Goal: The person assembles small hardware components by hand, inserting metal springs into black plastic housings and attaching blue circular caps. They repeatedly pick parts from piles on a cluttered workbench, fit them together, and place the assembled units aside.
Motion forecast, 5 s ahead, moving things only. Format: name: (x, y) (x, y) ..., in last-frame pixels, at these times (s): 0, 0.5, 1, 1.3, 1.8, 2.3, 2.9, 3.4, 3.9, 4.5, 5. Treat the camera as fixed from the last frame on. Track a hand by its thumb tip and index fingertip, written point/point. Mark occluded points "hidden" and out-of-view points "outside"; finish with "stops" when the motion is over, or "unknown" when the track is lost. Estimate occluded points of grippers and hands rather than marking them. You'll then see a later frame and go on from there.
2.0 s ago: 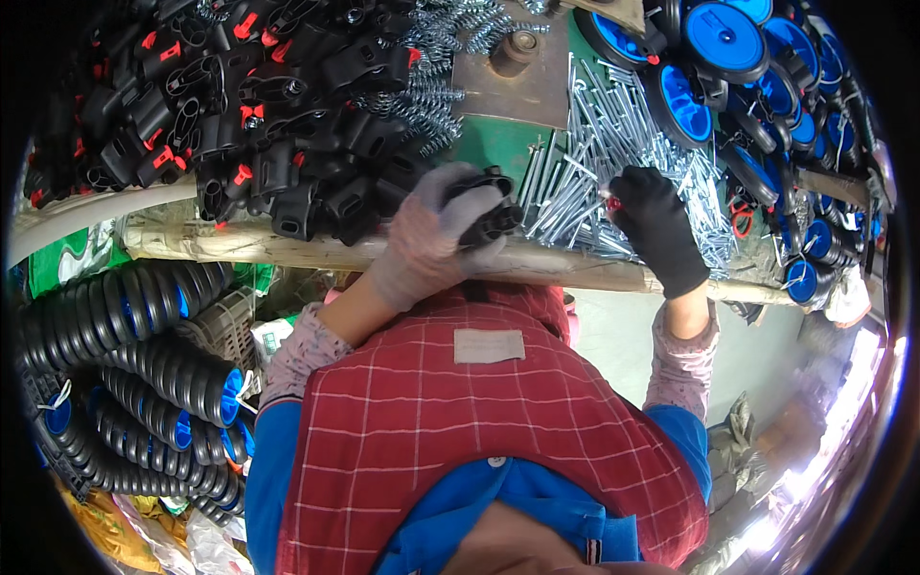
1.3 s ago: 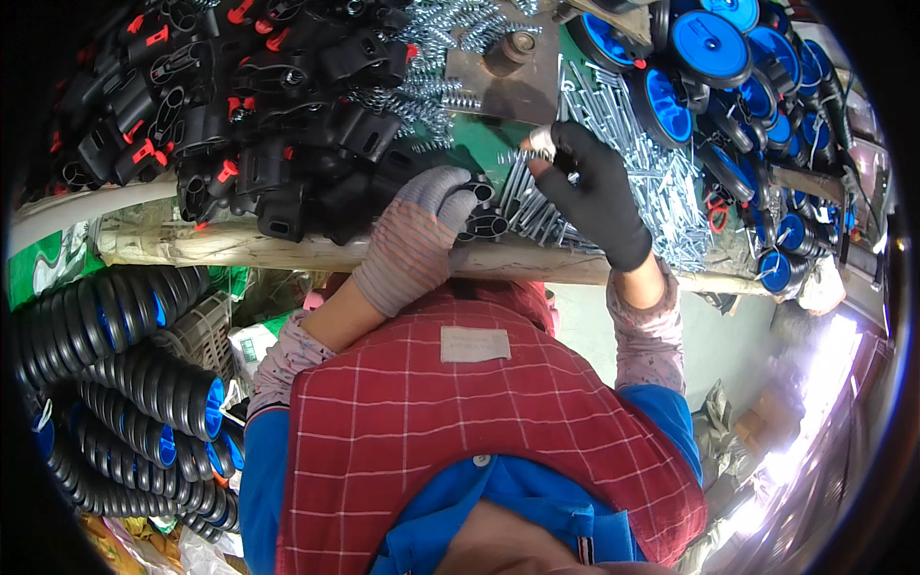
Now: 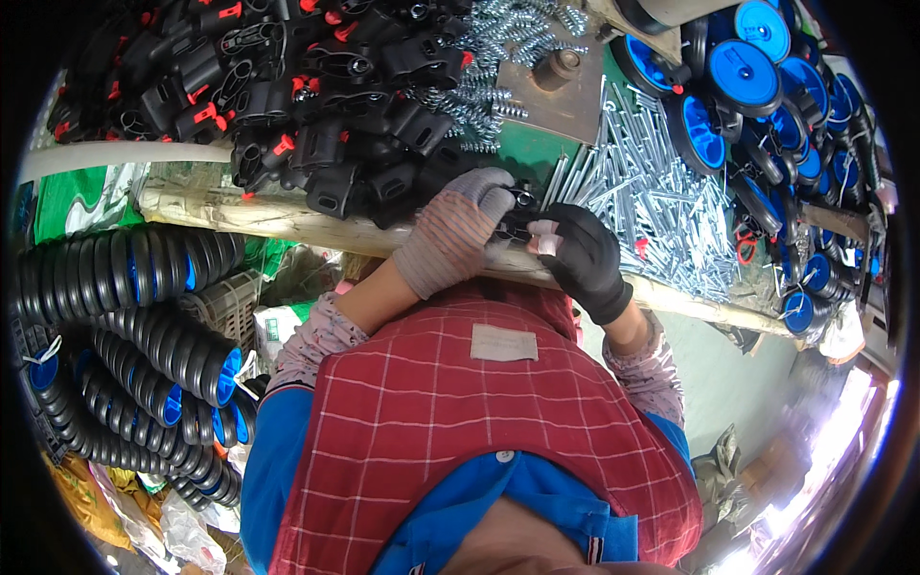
black plastic housing: hidden (430, 178) (420, 187) (459, 202) (471, 203) (467, 197) (479, 186) (453, 194) stops
black plastic housing: (421, 126) (421, 126) (421, 126) (421, 126) (421, 126) (421, 126) (421, 126) (413, 116) (464, 122) (523, 133) (545, 171)
metal coil spring: hidden hidden hidden (489, 170) (517, 166) (512, 186) hidden hidden hidden hidden hidden
metal coil spring: hidden hidden hidden hidden hidden hidden hidden hidden (571, 126) (589, 131) (557, 160)
left hand: (501, 237)/(504, 201) (484, 261)/(483, 215) (428, 217)/(411, 188) (475, 215)/(457, 172) (484, 221)/(465, 178) (485, 218)/(465, 172) (475, 217)/(520, 181) (419, 140)/(423, 111) (421, 145)/(437, 98) (500, 152)/(527, 125) (541, 179)/(548, 131)
right hand: (531, 250)/(537, 234) (459, 164)/(430, 150) (509, 190)/(496, 178) (512, 180)/(504, 167) (532, 177)/(520, 156) (516, 155)/(503, 124) (525, 126)/(506, 110) (518, 141)/(499, 121) (571, 144)/(565, 120) (600, 140)/(599, 117) (575, 179)/(568, 156)

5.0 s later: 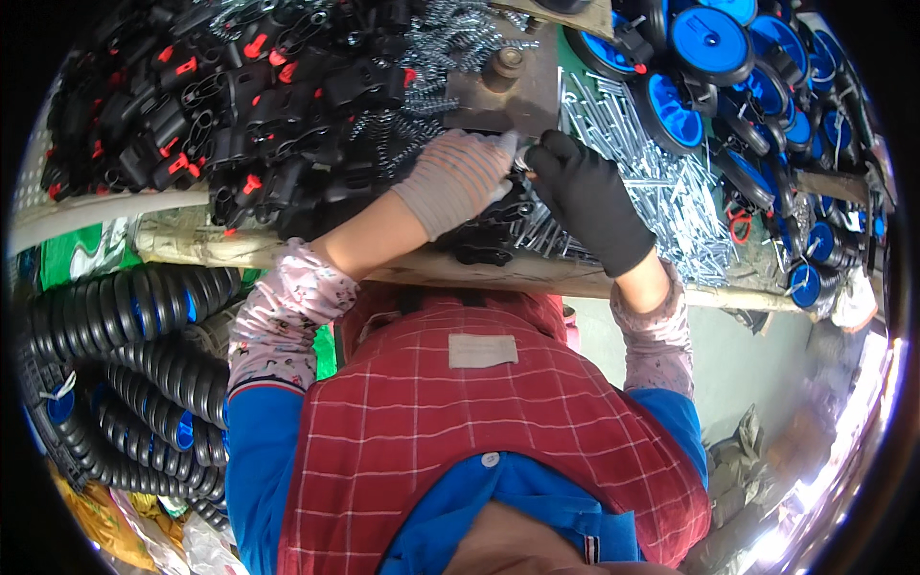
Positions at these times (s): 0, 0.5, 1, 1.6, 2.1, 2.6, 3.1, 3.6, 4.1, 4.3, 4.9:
black plastic housing: hidden hidden hidden (380, 146) (413, 167) (419, 167) (447, 109) (510, 141) (512, 138) (511, 141) (508, 147)
tangled metal coil springs: hidden hidden hidden (461, 100) (451, 136) (482, 115) (512, 96) (583, 115) (555, 132) (525, 207) hidden
left hand: (507, 184)/(510, 134) (388, 208)/(385, 158) (363, 194)/(374, 156) (382, 175)/(386, 134) (395, 170)/(403, 126) (393, 138)/(422, 126) (473, 129)/(450, 81) (514, 124)/(519, 109) (516, 156)/(525, 107) (528, 228)/(541, 188) (490, 370)/(492, 358)
right hand: (541, 180)/(530, 157) (466, 150)/(454, 135) (445, 124)/(460, 97) (470, 126)/(477, 89) (457, 161)/(459, 125) (459, 136)/(452, 125) (514, 115)/(529, 92) (583, 133)/(584, 118) (563, 155)/(555, 131) (533, 233)/(523, 208) (511, 389)/(481, 353)

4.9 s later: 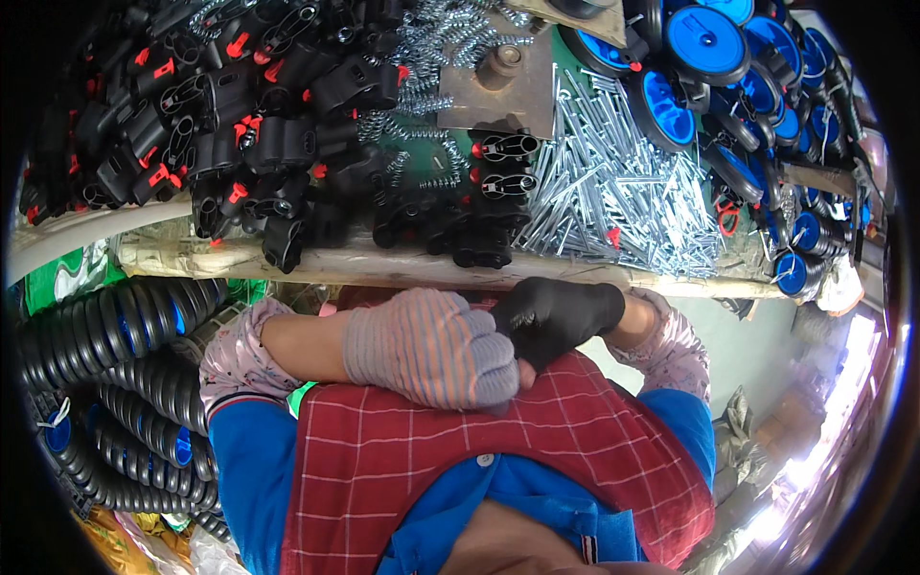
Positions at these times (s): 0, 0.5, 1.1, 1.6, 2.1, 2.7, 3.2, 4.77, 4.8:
left hand: (496, 375)/(498, 364) (497, 405)/(501, 386) (457, 278)/(443, 223) (440, 202)/(439, 170) (418, 234)/(423, 212) (440, 234)/(443, 202) (509, 205)/(520, 179) (462, 201)/(470, 178) (469, 202)/(477, 179)
right hand: (517, 391)/(484, 357) (513, 408)/(473, 369) (809, 453)/(824, 451) (599, 91)/(594, 82) outside (604, 14)/(611, 3) (528, 225)/(521, 185) (559, 33)/(560, 19) (557, 32)/(557, 19)

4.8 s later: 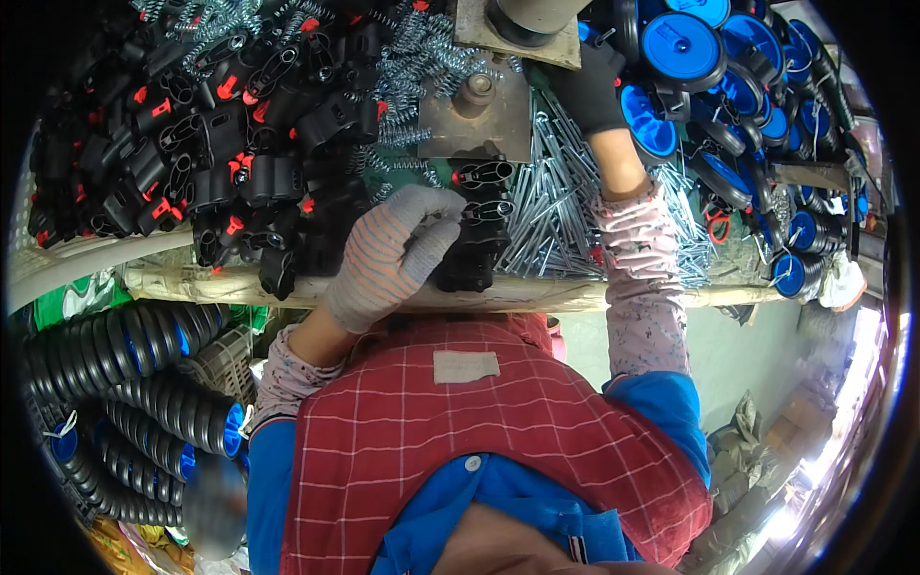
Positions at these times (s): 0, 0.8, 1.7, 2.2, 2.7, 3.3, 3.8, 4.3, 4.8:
black plastic housing: hidden hidden (342, 198) (343, 196) (396, 190) (409, 205) hidden hidden hidden
black plastic housing: (277, 272) (277, 272) (277, 272) (277, 272) (278, 268) (278, 265) (296, 259) (302, 256) (319, 247)
tangled metal coil springs: hidden (457, 199) (481, 286) (512, 222) (519, 195) (511, 197) hidden hidden hidden
left hand: (447, 230)/(454, 208) (466, 214)/(480, 213) (464, 311)/(456, 280) (354, 225)/(379, 193) (411, 205)/(409, 168) (302, 291)/(268, 257) (313, 272)/(272, 244) (301, 284)/(282, 250) (309, 268)/(318, 238)
right hand: (536, 55)/(536, 41) (549, 180)/(536, 156) (491, 300)/(482, 275) (517, 234)/(525, 208) (518, 208)/(523, 185) (508, 211)/(512, 186) (363, 239)/(326, 226) (346, 244)/(343, 226) (388, 220)/(355, 209)

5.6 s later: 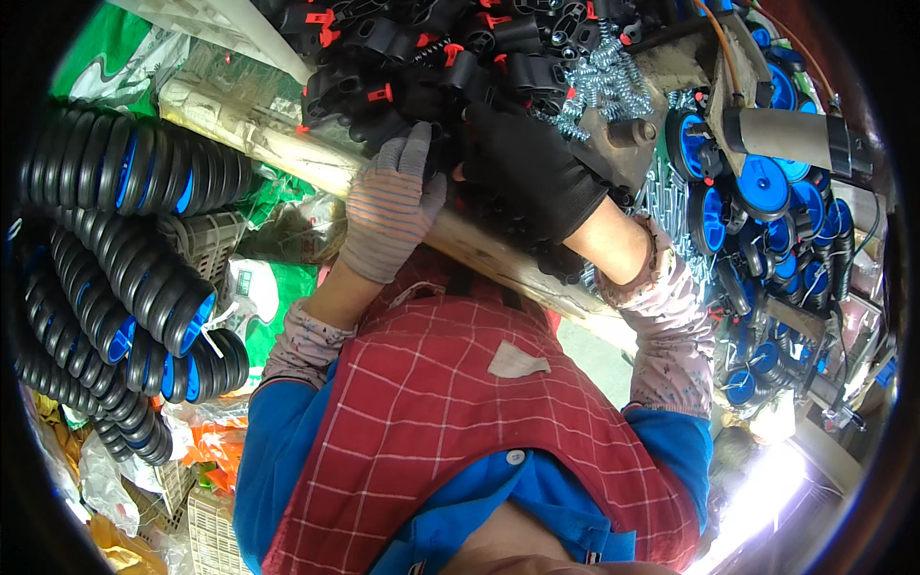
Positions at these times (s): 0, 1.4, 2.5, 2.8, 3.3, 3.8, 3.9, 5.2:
black plastic housing: (443, 155) (476, 160) (459, 162) (467, 159) (482, 154) (482, 154) (482, 154) hidden
black plastic housing: hidden (380, 132) (380, 132) (380, 132) (407, 137) (423, 138) stops
left hand: (436, 179)/(423, 123) (437, 181)/(448, 135) (456, 192)/(434, 139) (457, 192)/(440, 150) (408, 173)/(395, 139) (410, 183)/(412, 163) (410, 186)/(415, 164) (468, 244)/(451, 220)
right hand: (466, 168)/(466, 124) (527, 191)/(517, 172) (498, 156)/(491, 135) (472, 158)/(447, 145) (564, 150)/(557, 138) (555, 147)/(536, 135) (553, 149)/(535, 137) (465, 217)/(473, 198)

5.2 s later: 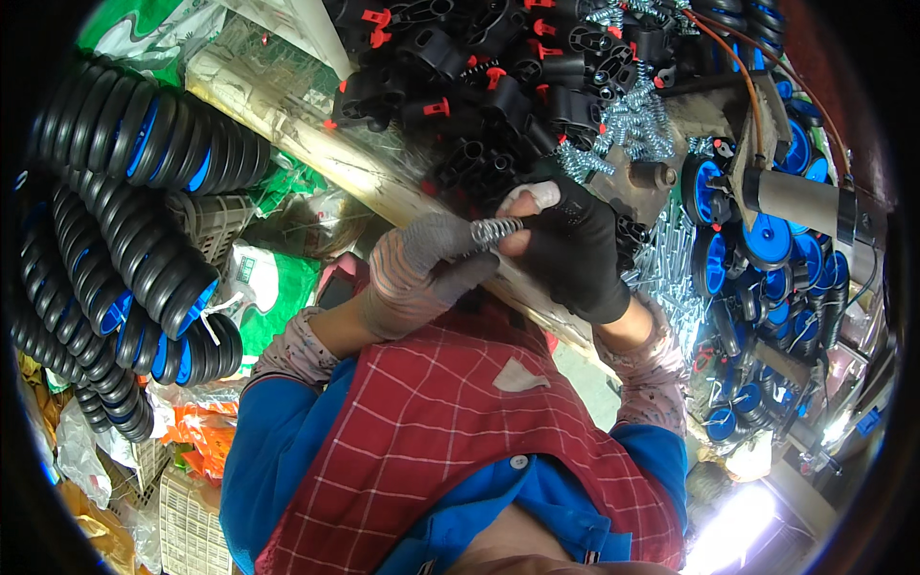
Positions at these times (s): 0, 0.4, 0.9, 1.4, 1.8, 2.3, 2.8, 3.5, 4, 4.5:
black plastic housing: hidden hidden (377, 107) (368, 108) (415, 163) (429, 158) (413, 152) stops
black plastic housing: hidden hidden hidden hidden (357, 106) (357, 106) (369, 117) (410, 184) (359, 110) (369, 117)
metal coil spring: (496, 229) (464, 187) (454, 198) (508, 142) hidden hidden hidden hidden hidden hidden
left hand: (494, 268)/(481, 244) (455, 202)/(446, 186) (456, 214)/(443, 181) (371, 124)/(357, 82) (416, 186)/(415, 138) (419, 175)/(425, 134) (380, 127)/(350, 95) (425, 238)/(397, 138) (364, 117)/(353, 93) (381, 129)/(359, 87)
right hand: (495, 243)/(506, 227) (508, 162)/(486, 130) (474, 214)/(462, 182) (515, 153)/(519, 121) (450, 167)/(438, 155) (437, 111)/(427, 99) (434, 118)/(441, 97) (432, 237)/(434, 221) (608, 198)/(601, 180) (621, 195)/(636, 173)

